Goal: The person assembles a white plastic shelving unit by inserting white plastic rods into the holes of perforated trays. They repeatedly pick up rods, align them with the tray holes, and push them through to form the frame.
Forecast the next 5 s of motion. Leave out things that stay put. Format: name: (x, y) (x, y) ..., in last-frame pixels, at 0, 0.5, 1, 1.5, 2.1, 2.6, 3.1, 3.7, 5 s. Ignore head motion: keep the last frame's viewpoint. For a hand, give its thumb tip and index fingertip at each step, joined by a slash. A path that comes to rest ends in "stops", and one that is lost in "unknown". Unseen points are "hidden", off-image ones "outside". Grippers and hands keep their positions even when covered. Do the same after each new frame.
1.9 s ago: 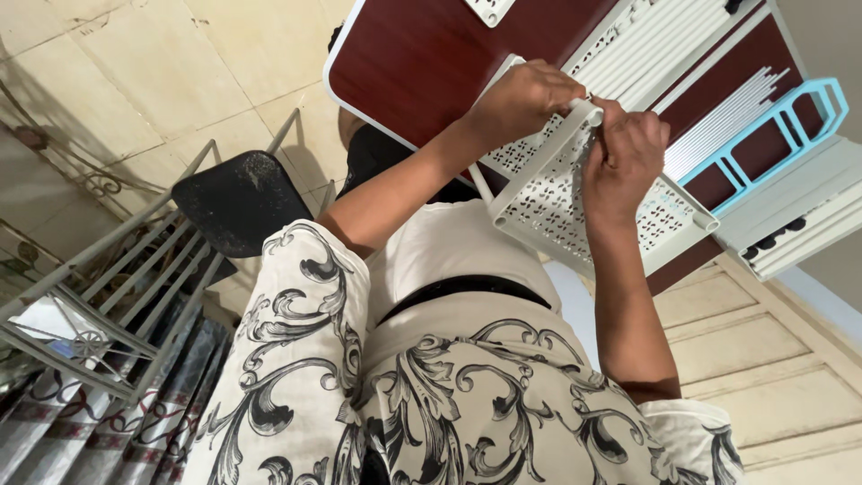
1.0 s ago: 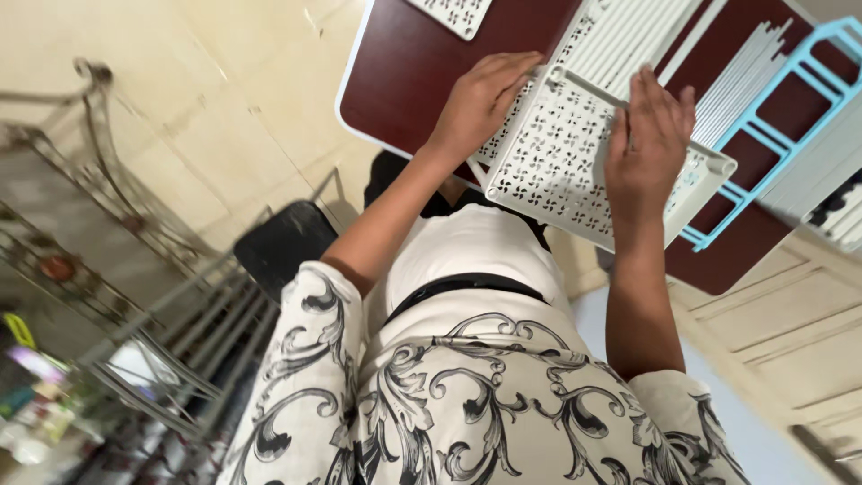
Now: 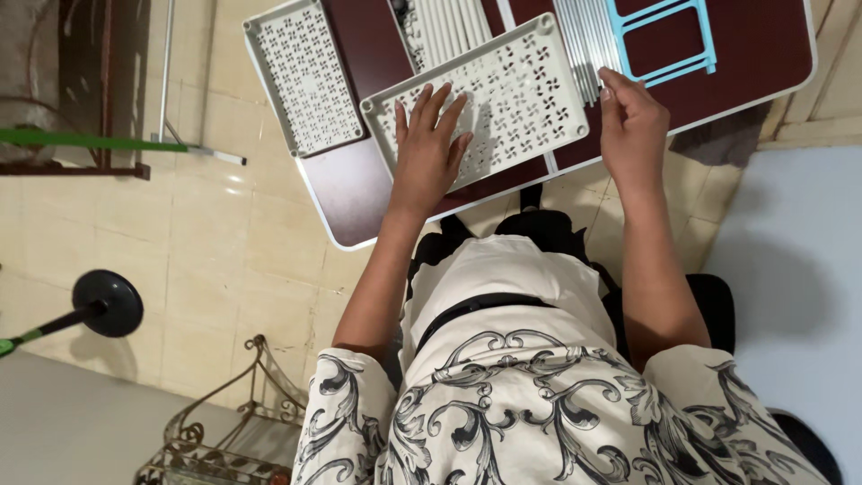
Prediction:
white two-tray shelf unit: (478, 115) (412, 124) (389, 158) (491, 182) (532, 196) (527, 195) (530, 186) (540, 190) (531, 157)
left hand: (468, 135)/(462, 97) (458, 92)/(452, 55) (459, 85)/(464, 69) (447, 141)/(445, 130) (414, 220)/(416, 164) (419, 232)/(422, 243) (456, 242)/(446, 224) (463, 211)/(456, 198) (437, 254)/(431, 221)
right hand: (606, 94)/(601, 75) (513, 97)/(509, 71) (459, 99)/(448, 84) (480, 147)/(473, 130) (492, 208)/(481, 183) (492, 227)/(481, 206) (505, 233)/(499, 211) (505, 194)/(500, 177) (530, 229)/(519, 207)

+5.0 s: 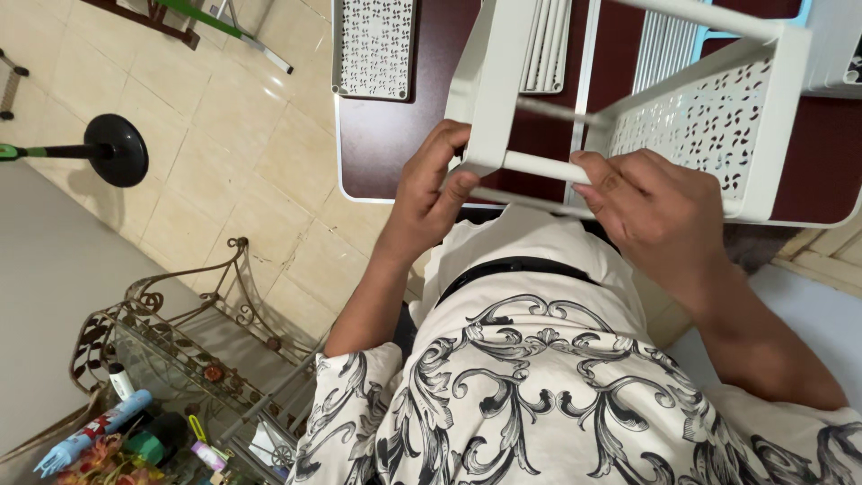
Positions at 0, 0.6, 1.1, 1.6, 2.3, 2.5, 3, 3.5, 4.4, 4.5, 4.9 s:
white two-tray shelf unit: (613, 101) (612, 121) (613, 119) (619, 104) (609, 80) (593, 78) (620, 79) (594, 116) (605, 132) (602, 133) (582, 135)
left hand: (478, 168)/(482, 139) (494, 200)/(479, 174) (509, 183)/(485, 157) (481, 159)/(474, 155) (454, 134)/(468, 133) (449, 121)/(465, 115) (458, 146)/(468, 106) (476, 163)/(477, 136) (498, 167)/(495, 135) (496, 181)/(496, 167) (491, 185)/(492, 185)
right hand: (577, 190)/(577, 158) (585, 209)/(583, 182) (583, 195)/(588, 159) (629, 97)/(645, 71) (555, 182)/(560, 139) (526, 219)/(529, 173) (555, 181)/(557, 157) (552, 172)/(556, 147) (579, 133)/(588, 114) (599, 108)/(605, 94) (554, 157)/(564, 120)

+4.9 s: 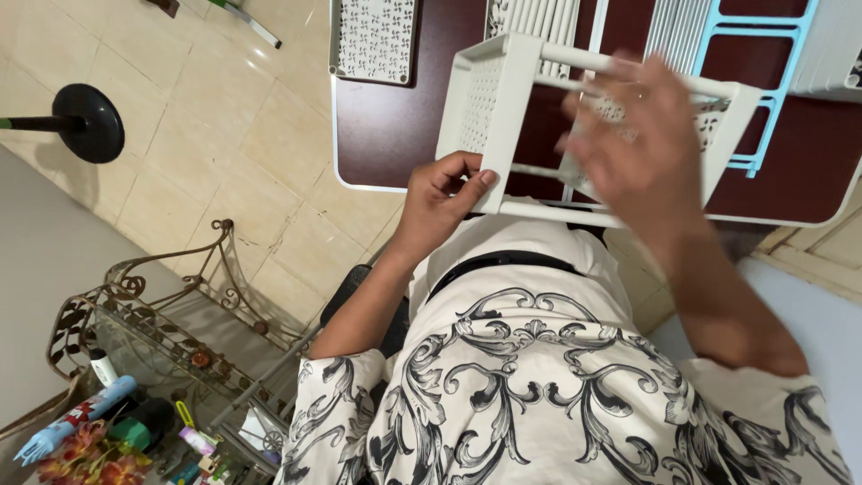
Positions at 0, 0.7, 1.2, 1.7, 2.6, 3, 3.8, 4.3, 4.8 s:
white two-tray shelf unit: (586, 128) (557, 107) (589, 101) (612, 102) (531, 89) (527, 107) (517, 127) (508, 129) (494, 120)
left hand: (492, 176)/(493, 176) (489, 199)/(479, 165) (481, 164)/(479, 146) (521, 162)/(521, 134) (430, 162)/(445, 148) (431, 173)/(451, 160) (428, 180)/(449, 169) (435, 188)/(455, 168) (494, 157)/(507, 138)
right hand: (558, 150)/(569, 112) (549, 161)/(541, 148) (562, 135)/(556, 117) (603, 122)/(589, 114) (626, 149)/(632, 135) (609, 170)/(612, 151) (590, 186)/(591, 171) (587, 186)/(589, 170) (620, 164)/(616, 144)

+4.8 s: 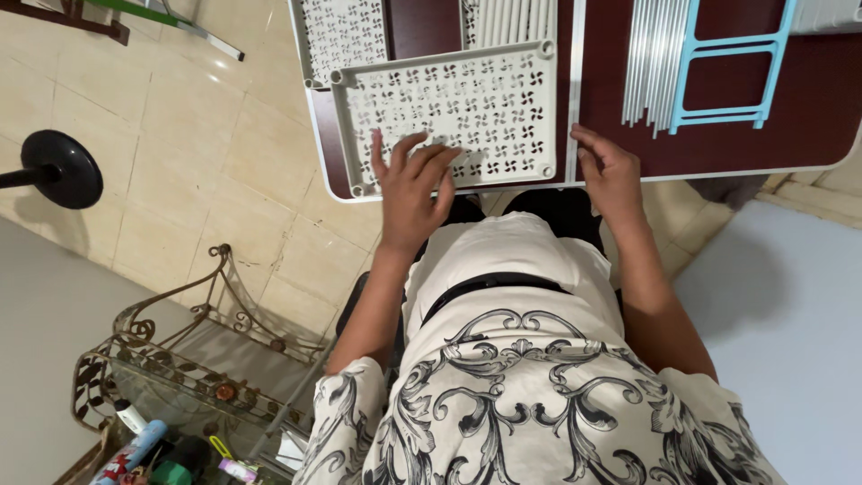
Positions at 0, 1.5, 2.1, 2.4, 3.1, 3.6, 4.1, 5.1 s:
white two-tray shelf unit: (447, 119) (403, 127) (403, 127) (403, 127) (403, 127) (403, 127) (403, 127) (401, 159)
white plastic rod: hidden hidden outside outside outside (713, 137) (554, 260) (496, 161)
left hand: (448, 172)/(459, 152) (548, 18)/(547, 10) (555, 6)/(549, 10) outside (613, 82)/(610, 44) (560, 160)/(556, 138) (488, 185)/(490, 166) (480, 111)/(477, 93)
right hand: (582, 151)/(575, 131) outside outside outside outside (654, 64)/(645, 41) (540, 146)/(532, 135) (495, 101)/(504, 92)

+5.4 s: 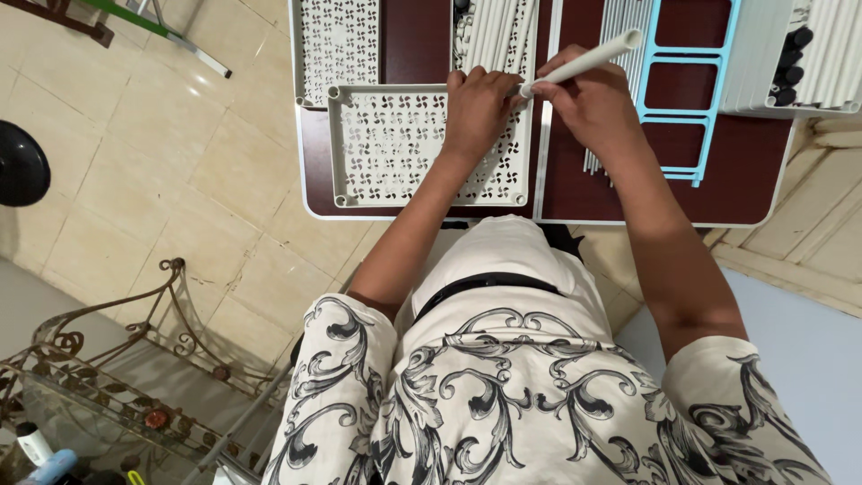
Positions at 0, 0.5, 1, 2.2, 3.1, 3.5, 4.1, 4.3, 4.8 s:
white two-tray shelf unit: (428, 145) (425, 147) (430, 144) (404, 155) (379, 144) (337, 142) stops
white plastic rod: (582, 63) (563, 62) (568, 55) (534, 79) (407, 75) stops
left hand: (522, 98)/(518, 85) (519, 98)/(514, 84) (522, 95)/(517, 81) (434, 106)/(456, 90) (444, 108)/(445, 84) (516, 142)/(518, 123) (517, 97)/(513, 85) (519, 79)/(518, 75) (524, 71)/(525, 73)
right hand: (534, 85)/(545, 76) (514, 86)/(540, 78) (519, 78)/(544, 75) (497, 106)/(506, 95) (508, 107)/(516, 78) (561, 99)/(564, 81) (553, 76)/(547, 61) (547, 60)/(537, 50) (556, 48)/(533, 37)

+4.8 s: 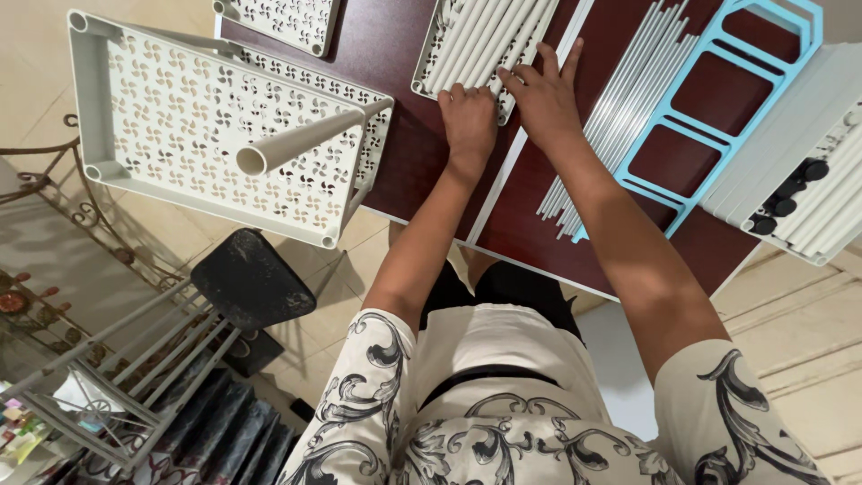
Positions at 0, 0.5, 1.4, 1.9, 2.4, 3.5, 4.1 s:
white two-tray shelf unit: (229, 129) (229, 129) (229, 129) (263, 169) (272, 161) (280, 164) (290, 166)
white plastic rod: (523, 47) (541, 60) (473, 265) (406, 307) (374, 306) (349, 298) (358, 307)
left hand: (483, 102)/(484, 103) (476, 128)/(467, 127) (390, 299)/(382, 289) (304, 319)/(292, 299) (308, 287)/(307, 276) (298, 279)/(305, 268) (289, 267)/(288, 266)
right hand: (523, 89)/(502, 68) (538, 76)/(527, 43) (425, 269)/(425, 256) (352, 295)/(358, 288) (315, 303)/(323, 294) (299, 307)/(306, 289) (315, 297)/(323, 286)

